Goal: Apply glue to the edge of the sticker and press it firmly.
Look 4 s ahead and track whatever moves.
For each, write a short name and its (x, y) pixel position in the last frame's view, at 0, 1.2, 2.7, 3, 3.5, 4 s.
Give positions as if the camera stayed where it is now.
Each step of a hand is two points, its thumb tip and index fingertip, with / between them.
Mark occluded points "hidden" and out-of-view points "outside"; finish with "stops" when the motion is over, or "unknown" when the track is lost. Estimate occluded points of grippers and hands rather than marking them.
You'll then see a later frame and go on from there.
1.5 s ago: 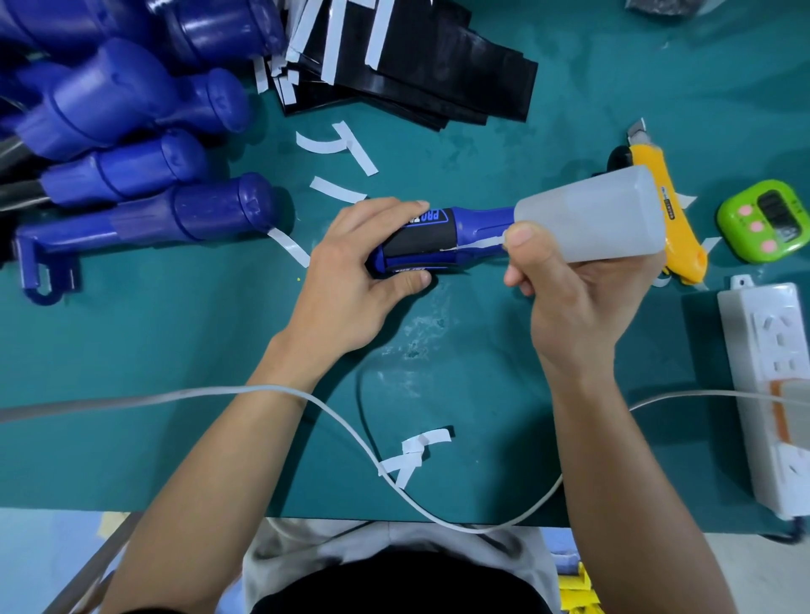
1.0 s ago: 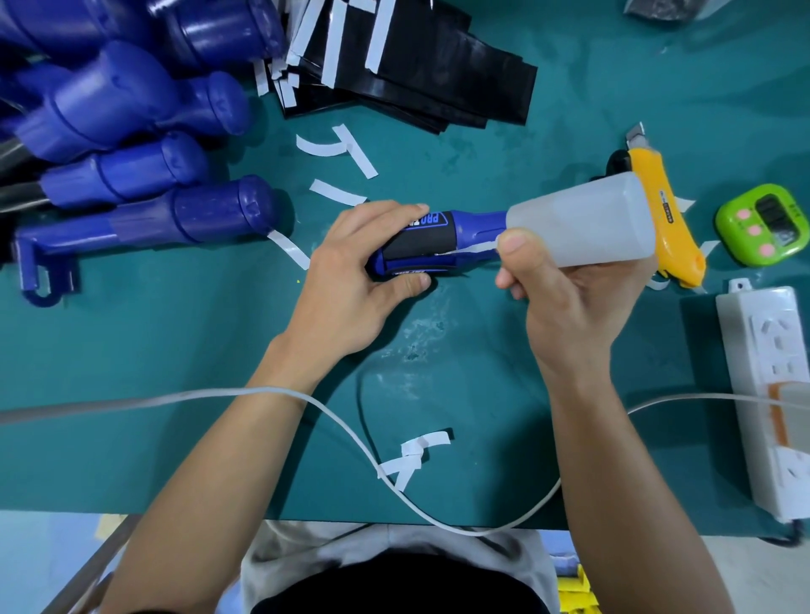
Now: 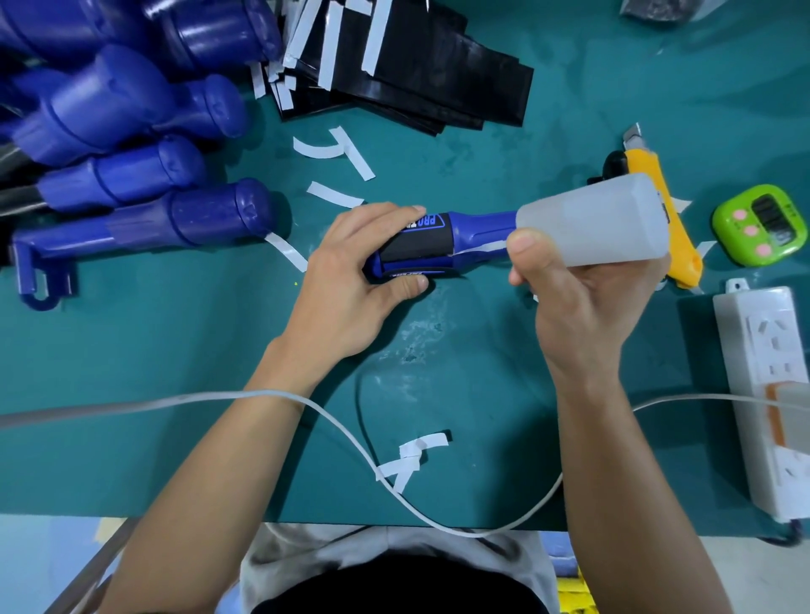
translucent white glue bottle: (585, 224) (560, 229) (519, 248) (543, 233) (671, 97) hidden
blue air pump with black shaft: (494, 233) (480, 229) (462, 223) (470, 228) (494, 236) (497, 237)
right hand: (520, 222)/(520, 247) (495, 229)/(493, 250) (455, 250)/(460, 253) (478, 240)/(474, 254) (616, 126)/(636, 164) (564, 123)/(578, 91)

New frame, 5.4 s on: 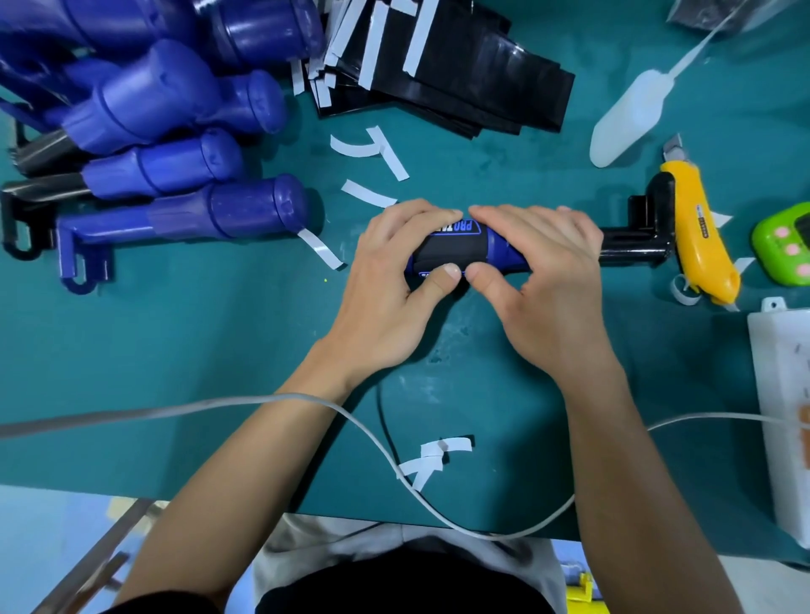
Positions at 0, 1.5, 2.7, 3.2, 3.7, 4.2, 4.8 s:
left hand: (450, 266)/(455, 219) (443, 259)/(453, 218) (429, 267)/(449, 221) (419, 275)/(451, 222) (429, 250)/(448, 221) (441, 242)/(438, 200) (427, 240)/(443, 216)
right hand: (474, 263)/(481, 215) (489, 251)/(478, 214) (466, 251)/(481, 221) (463, 255)/(477, 223) (477, 247)/(472, 219) (462, 240)/(471, 221) (477, 236)/(475, 217)

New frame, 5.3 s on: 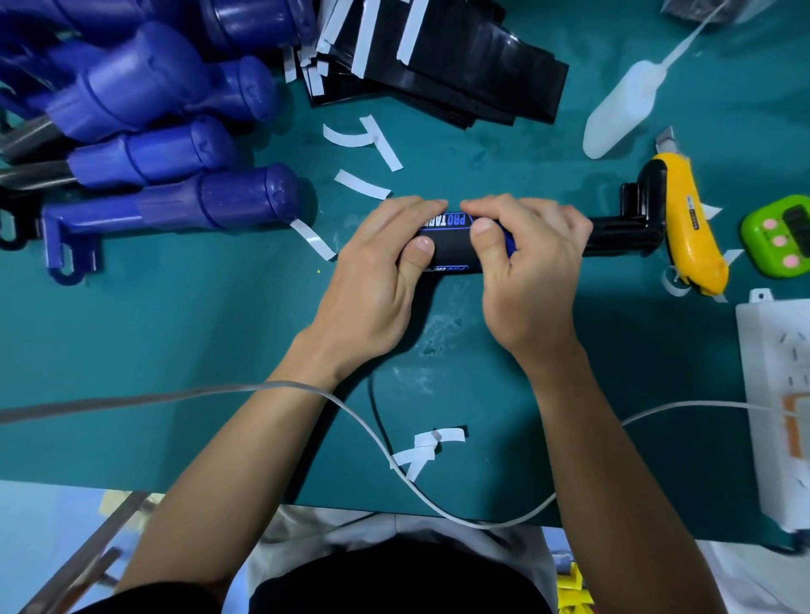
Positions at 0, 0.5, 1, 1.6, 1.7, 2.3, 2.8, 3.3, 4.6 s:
blue air pump with black shaft: (509, 239) (516, 232) (514, 235) (515, 237) (515, 236) (518, 233) (509, 231) (513, 237) (489, 247)
left hand: (419, 233)/(435, 209) (420, 225)/(435, 206) (439, 221)/(441, 201) (443, 223)/(438, 207) (432, 219)/(435, 205) (463, 235)/(453, 203) (467, 246)/(447, 202) (426, 205)/(432, 234) (384, 200)/(407, 218)
right hand: (488, 214)/(473, 210) (512, 223)/(507, 200) (475, 221)/(497, 219) (476, 224)/(494, 221) (482, 223)/(494, 216) (504, 225)/(494, 208) (505, 215)/(494, 209) (516, 257)/(518, 206) (499, 264)/(496, 224)

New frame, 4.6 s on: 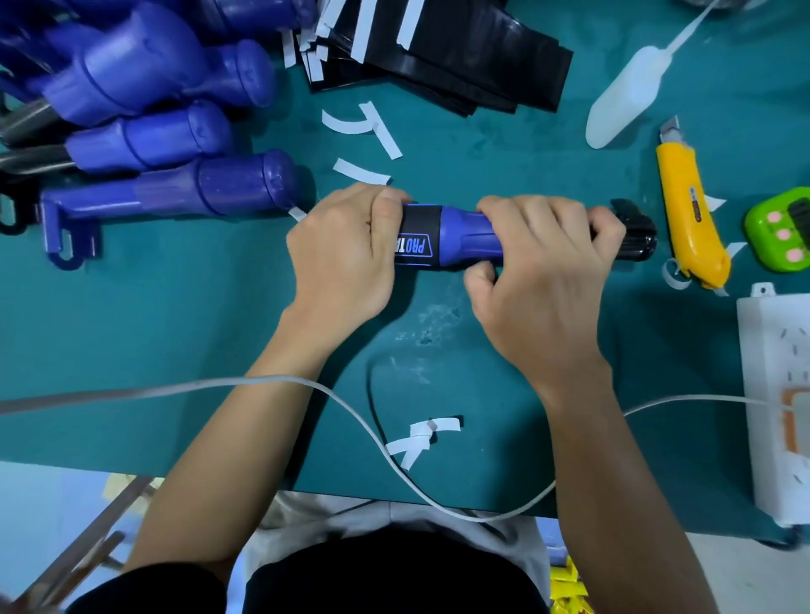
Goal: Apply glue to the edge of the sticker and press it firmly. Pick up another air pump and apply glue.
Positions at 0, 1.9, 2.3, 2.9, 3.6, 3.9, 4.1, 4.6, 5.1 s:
blue air pump with black shaft: (486, 237) outside outside outside hidden hidden hidden hidden hidden
all-blue air pump: (168, 192) (168, 192) (168, 192) (168, 192) (168, 192) (168, 192) (168, 192) (220, 235) (404, 221)
right hand: (496, 253)/(493, 213) outside outside outside outside (473, 207)/(461, 183) (318, 207)/(306, 132) (300, 268)/(290, 211) (501, 251)/(510, 192)

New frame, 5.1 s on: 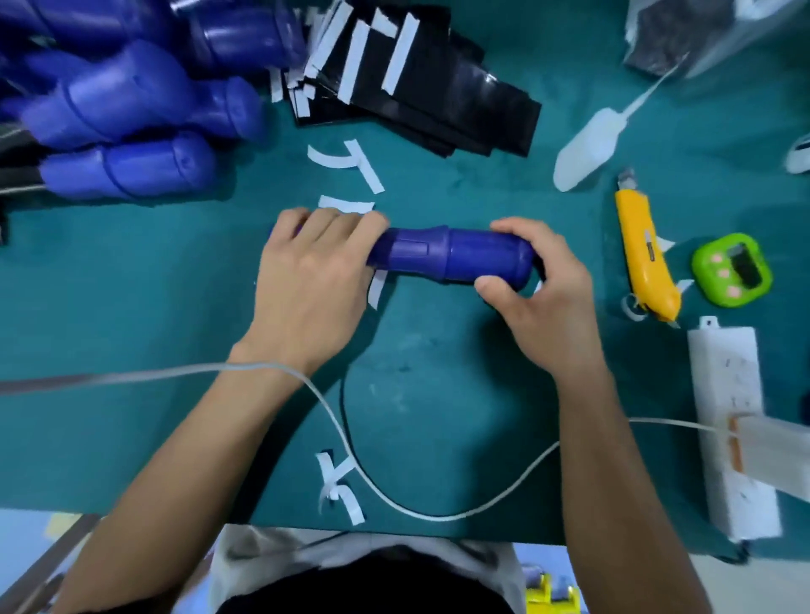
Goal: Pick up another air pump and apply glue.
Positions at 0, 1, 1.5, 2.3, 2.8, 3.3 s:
all-blue air pump: (392, 249) (407, 239) (408, 229) (419, 238) (419, 240) (412, 236)
black ProTaper sticker: (459, 89) (459, 89) (459, 89) (459, 89) (452, 50) (585, 257)
left hand: (355, 249)/(366, 232) (475, 267)/(439, 224) (439, 259)/(428, 207) (462, 256)/(441, 208) (423, 221)/(414, 197) (418, 233)/(414, 203)
right hand: (485, 282)/(494, 229) (476, 268)/(492, 226) (494, 253)/(509, 208) (502, 169)/(504, 104) (480, 79)/(475, 83) (599, 233)/(591, 210)

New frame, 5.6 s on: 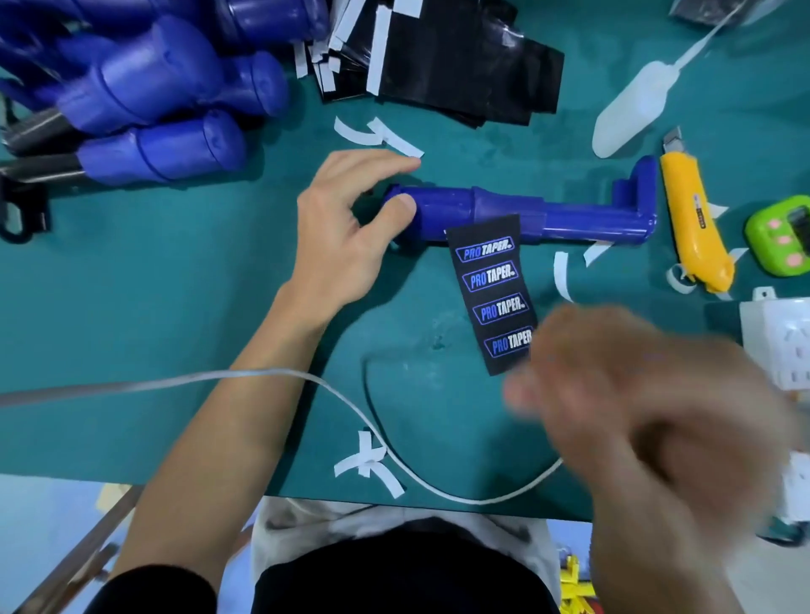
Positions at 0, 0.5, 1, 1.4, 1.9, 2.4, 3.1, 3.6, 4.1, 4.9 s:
black ProTaper sticker: (494, 294) (494, 294) (494, 294) (485, 267) (515, 251) (495, 283) (486, 292) (478, 305) (468, 301) (470, 301)

